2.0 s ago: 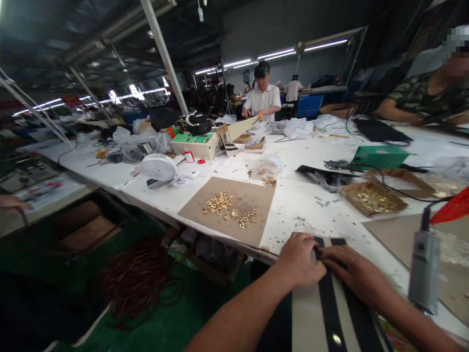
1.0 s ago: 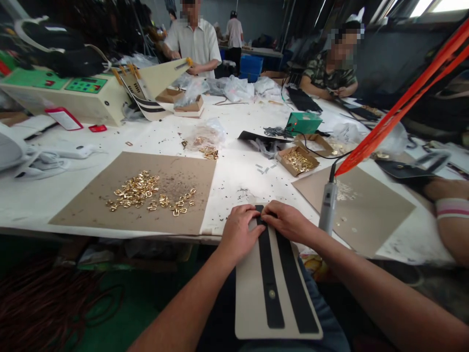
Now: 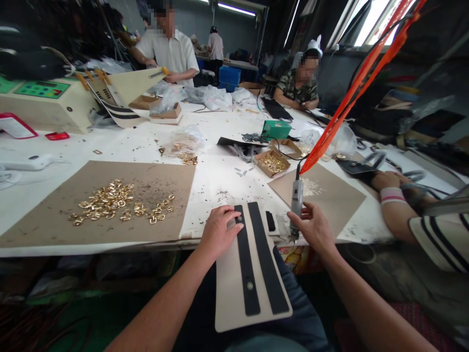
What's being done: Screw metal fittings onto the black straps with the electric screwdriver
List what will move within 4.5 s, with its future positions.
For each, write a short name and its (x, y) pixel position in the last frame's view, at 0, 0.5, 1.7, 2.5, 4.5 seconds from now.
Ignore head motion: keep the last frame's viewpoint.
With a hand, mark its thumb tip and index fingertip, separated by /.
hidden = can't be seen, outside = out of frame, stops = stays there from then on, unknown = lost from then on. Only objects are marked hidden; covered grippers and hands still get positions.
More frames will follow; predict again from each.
beige panel with black straps: (249, 264) (252, 266) (255, 274) (252, 272) hidden
gray electric screwdriver: (296, 205) (282, 181) (261, 181) (250, 185) (301, 214)
left hand: (240, 224)/(241, 215) (241, 226)/(241, 215) (243, 227)/(242, 215) (242, 227)/(241, 217) (169, 257)/(178, 248)
right hand: (290, 212)/(302, 205) (261, 188)/(263, 188) (230, 194)/(239, 200) (226, 197)/(235, 202) (318, 190)/(318, 165)

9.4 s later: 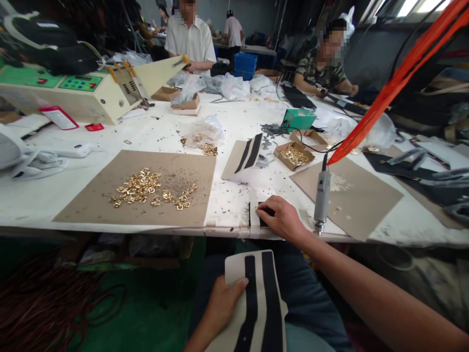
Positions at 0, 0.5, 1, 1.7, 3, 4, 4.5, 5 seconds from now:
beige panel with black straps: (253, 305) (258, 304) (257, 305) (257, 307) (260, 308) (283, 256) (281, 250) (281, 249)
small gold metal fitting: (258, 206) (262, 208) (259, 205) (261, 208) (267, 212) hidden hidden hidden
left hand: (250, 277)/(251, 275) (255, 277)/(254, 275) (252, 277)/(253, 276) (251, 276)/(253, 276) (252, 263)/(248, 251) (262, 208)/(259, 207) (260, 204)/(257, 203) (258, 204)/(256, 201)
right hand: (259, 210)/(257, 210) (266, 212)/(262, 206) (262, 210)/(259, 211) (265, 210)/(264, 212) (278, 214)/(273, 213) (271, 208)/(274, 215) (269, 206)/(273, 213) (269, 205)/(271, 210)

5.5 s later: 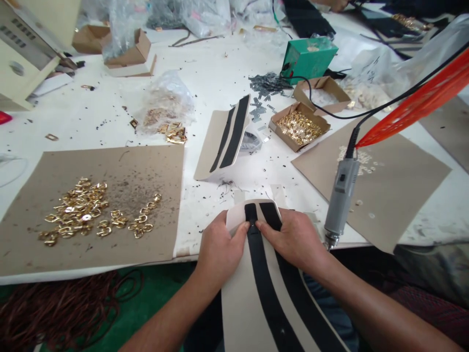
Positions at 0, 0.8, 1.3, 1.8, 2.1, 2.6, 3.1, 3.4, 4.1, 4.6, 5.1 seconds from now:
beige panel with black straps: (273, 284) (279, 289) (263, 273) (262, 258) (264, 259) (278, 282) (272, 274) (272, 277) (270, 273) (267, 265) (271, 273)
gray electric screwdriver: (341, 198) (341, 198) (341, 198) (341, 198) (341, 198) (341, 198) (341, 198) (341, 198) (341, 198) (341, 198) (379, 204)
left hand: (244, 221)/(240, 214) (244, 222)/(235, 205) (257, 235)/(252, 221) (255, 233)/(249, 217) (254, 234)/(250, 218) (259, 252)/(254, 235) (258, 253)/(252, 236) (256, 246)/(251, 228) stops
right hand: (261, 221)/(264, 224) (259, 222)/(263, 219) (267, 231)/(269, 216) (368, 189)/(360, 182) (353, 179)/(345, 174) unknown

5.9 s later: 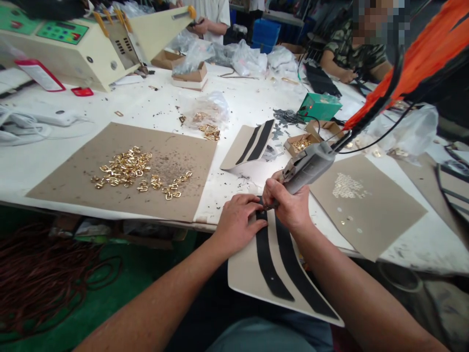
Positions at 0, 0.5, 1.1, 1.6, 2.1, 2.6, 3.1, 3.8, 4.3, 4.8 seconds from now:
beige panel with black straps: (275, 262) (276, 270) (275, 265) (273, 251) (271, 237) (271, 245) (247, 224) (193, 299) (204, 306) (226, 329)
gray electric screwdriver: (304, 170) (292, 175) (291, 174) (292, 169) (325, 192) (333, 203) stops
small gold metal fitting: hidden hidden hidden hidden hidden hidden hidden (179, 181) (229, 180) (261, 212)
left hand: (265, 224)/(265, 209) (267, 222)/(264, 209) (265, 225)/(263, 211) (266, 226)/(265, 211) (267, 220)/(265, 208) (267, 226)/(268, 214) (197, 310)/(188, 246) (171, 276)/(181, 277) (182, 279)/(189, 274) (196, 287)/(204, 288)
right hand: (267, 181)/(272, 192) (256, 192)/(263, 197) (259, 188)/(268, 198) (276, 178)/(268, 174) (332, 190)/(326, 195) (324, 266)/(322, 244) (258, 277)/(255, 280) (184, 186)/(179, 180) (229, 185)/(228, 186) (264, 216)/(260, 215)

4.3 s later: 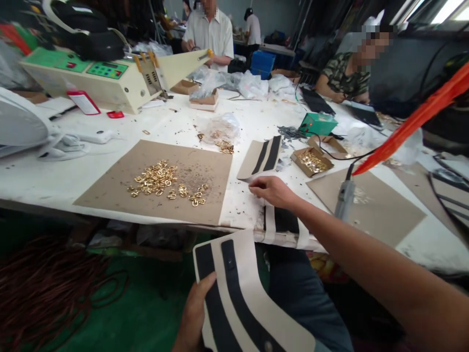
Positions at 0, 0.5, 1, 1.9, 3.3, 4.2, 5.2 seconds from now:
beige panel with black straps: (238, 298) (267, 310) (277, 312) (283, 312) (297, 258) (297, 257) (294, 246)
small gold metal fitting: (250, 186) (280, 212) (282, 214) (294, 216) hidden hidden hidden
left hand: (217, 274)/(221, 271) (236, 274)/(245, 274) (249, 277)/(253, 278) (251, 259)/(261, 261) (279, 206)/(276, 207) (290, 216)/(284, 205) (289, 218)/(282, 205)
right hand: (251, 190)/(249, 191) (284, 216)/(279, 216) (286, 215)/(284, 215) (308, 221)/(297, 212) (288, 210)/(288, 213) unknown

